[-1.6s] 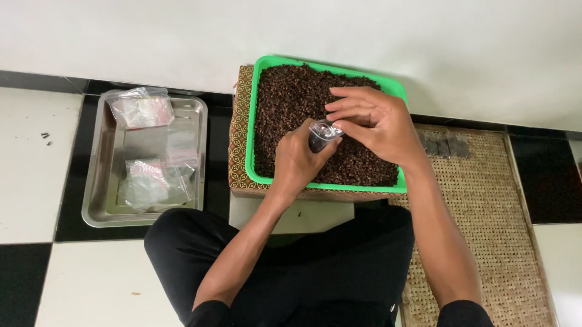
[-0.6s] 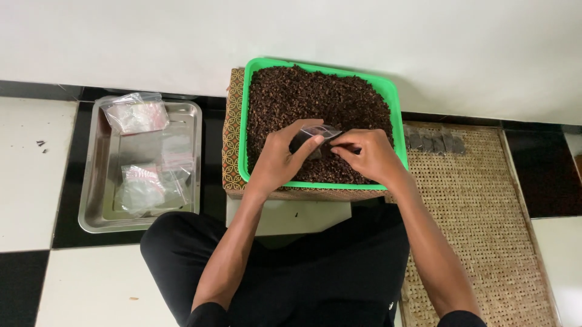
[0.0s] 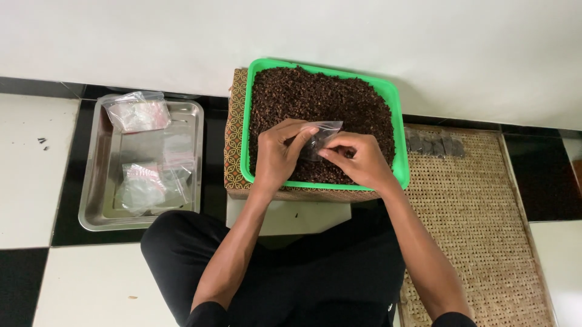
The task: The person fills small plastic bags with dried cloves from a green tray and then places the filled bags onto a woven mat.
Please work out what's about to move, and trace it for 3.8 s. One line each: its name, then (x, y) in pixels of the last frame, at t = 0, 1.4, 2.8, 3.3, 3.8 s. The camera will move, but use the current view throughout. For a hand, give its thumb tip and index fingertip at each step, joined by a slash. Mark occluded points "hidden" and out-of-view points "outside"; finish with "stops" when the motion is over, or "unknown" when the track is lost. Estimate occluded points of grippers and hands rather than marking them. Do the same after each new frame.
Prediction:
small clear zip bag of cloves: (319, 139) (320, 147) (320, 153) stops
left hand: (312, 130)/(320, 124) (319, 139)/(319, 131) (320, 144)/(323, 144) (316, 143)/(315, 138) (318, 147)/(318, 141)
right hand: (324, 154)/(323, 151) (333, 140)/(330, 135) (330, 145)/(331, 145) (339, 144)/(341, 142) (329, 145)/(330, 144)

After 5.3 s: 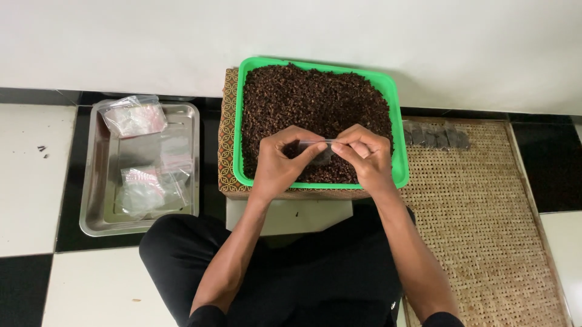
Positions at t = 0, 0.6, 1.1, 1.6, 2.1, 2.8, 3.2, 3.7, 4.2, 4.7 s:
small clear zip bag of cloves: (320, 152) (319, 153) (324, 152) (373, 157) (448, 166) (439, 148) (436, 150) (458, 140) stops
left hand: (322, 146)/(324, 142) (320, 145)/(319, 142) (323, 149)/(322, 146) (370, 157)/(368, 154) (443, 159)/(445, 158) (431, 199)/(430, 200) (414, 229)/(415, 230) (425, 203)/(427, 203) (307, 190)/(312, 184) (144, 191)/(149, 184)
right hand: (333, 146)/(333, 146) (337, 145)/(334, 147) (333, 144)/(332, 148) (367, 151)/(366, 138) (437, 181)/(435, 173) (438, 152)/(435, 151) (442, 153)/(446, 154) (455, 154)/(456, 147) (361, 145)/(356, 139) (182, 183)/(175, 182)

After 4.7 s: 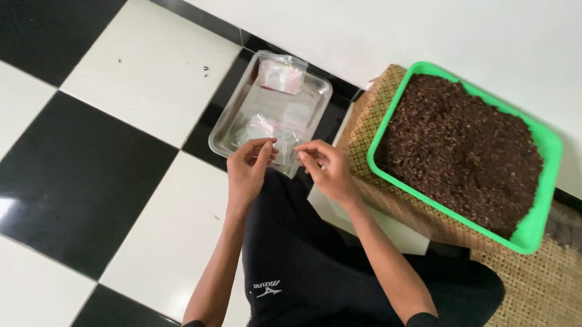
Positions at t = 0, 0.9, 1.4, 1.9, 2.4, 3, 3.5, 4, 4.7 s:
small clear zip bag: hidden (265, 126) (269, 136) (309, 165) (421, 192) (465, 211) (453, 211) (458, 209) (454, 204)
left hand: (270, 145)/(275, 142) (259, 124)/(253, 114) (265, 121)/(259, 120) (321, 157)/(313, 155) (429, 211)/(420, 196) (468, 219)/(462, 218) (454, 214)/(456, 215) (454, 217)/(447, 214) (448, 210)/(441, 210)
right hand: (300, 154)/(295, 151) (276, 124)/(273, 124) (270, 125)/(269, 122) (326, 156)/(320, 152) (423, 212)/(425, 211) (431, 217)/(442, 221) (435, 219)/(433, 218) (421, 219)/(433, 222) (440, 215)/(438, 214)

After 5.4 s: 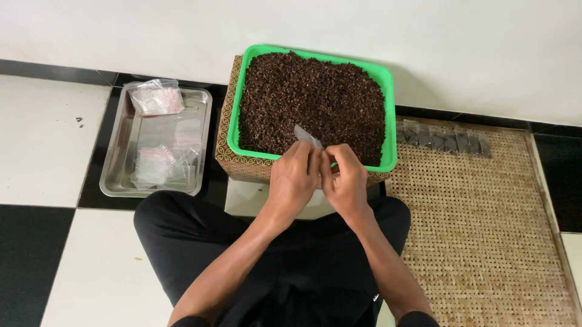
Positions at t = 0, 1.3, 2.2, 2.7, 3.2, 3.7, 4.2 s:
left hand: (318, 150)/(313, 161) (325, 146)/(315, 162) (307, 145)/(296, 156) (313, 157)/(307, 122) (323, 164)/(315, 126) (315, 153)/(311, 141) (324, 157)/(318, 144)
right hand: (325, 150)/(321, 160) (336, 141)/(336, 151) (325, 137)/(313, 127) (318, 138)/(306, 127) (317, 137)/(311, 131) (314, 149)/(320, 146) (310, 158)/(299, 146)

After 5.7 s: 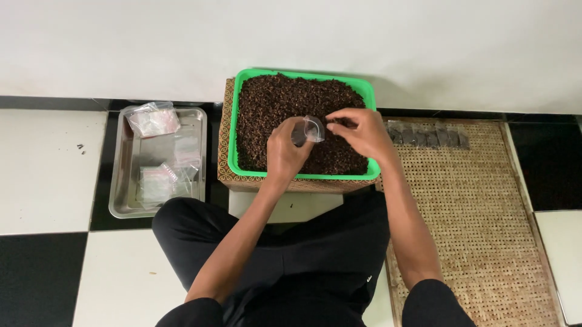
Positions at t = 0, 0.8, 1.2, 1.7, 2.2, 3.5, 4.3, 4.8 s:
right hand: (331, 128)/(328, 119) (322, 111)/(314, 104) (331, 130)/(327, 118) (318, 150)/(314, 141) (329, 116)/(325, 104) (332, 113)/(328, 107) (342, 162)/(341, 144) (320, 153)/(325, 134)

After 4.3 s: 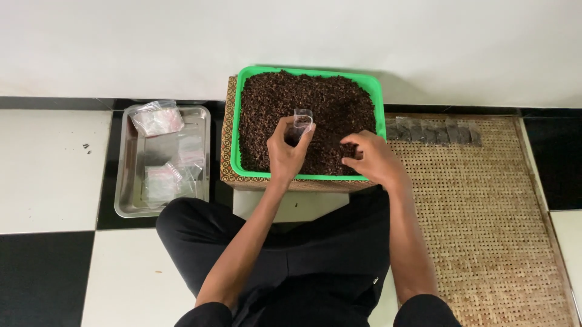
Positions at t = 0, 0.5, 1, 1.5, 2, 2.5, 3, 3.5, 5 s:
small clear zip bag: (300, 125) (302, 125) (311, 130) (316, 128) (315, 128) (307, 125) (308, 126) (311, 127) (311, 134)
left hand: (311, 124)/(303, 121) (317, 127)/(303, 120) (329, 136)/(313, 121) (331, 133)/(316, 118) (328, 134)/(313, 119) (321, 128)/(306, 114) (323, 131)/(309, 117) (324, 136)/(310, 118) (323, 142)/(310, 124)
right hand: (344, 163)/(343, 143) (322, 153)/(327, 133) (334, 126)/(331, 120) (329, 117)/(322, 107) (333, 113)/(326, 99) (334, 166)/(331, 148) (336, 150)/(335, 143) (330, 118)/(330, 107) (322, 120)/(316, 120)

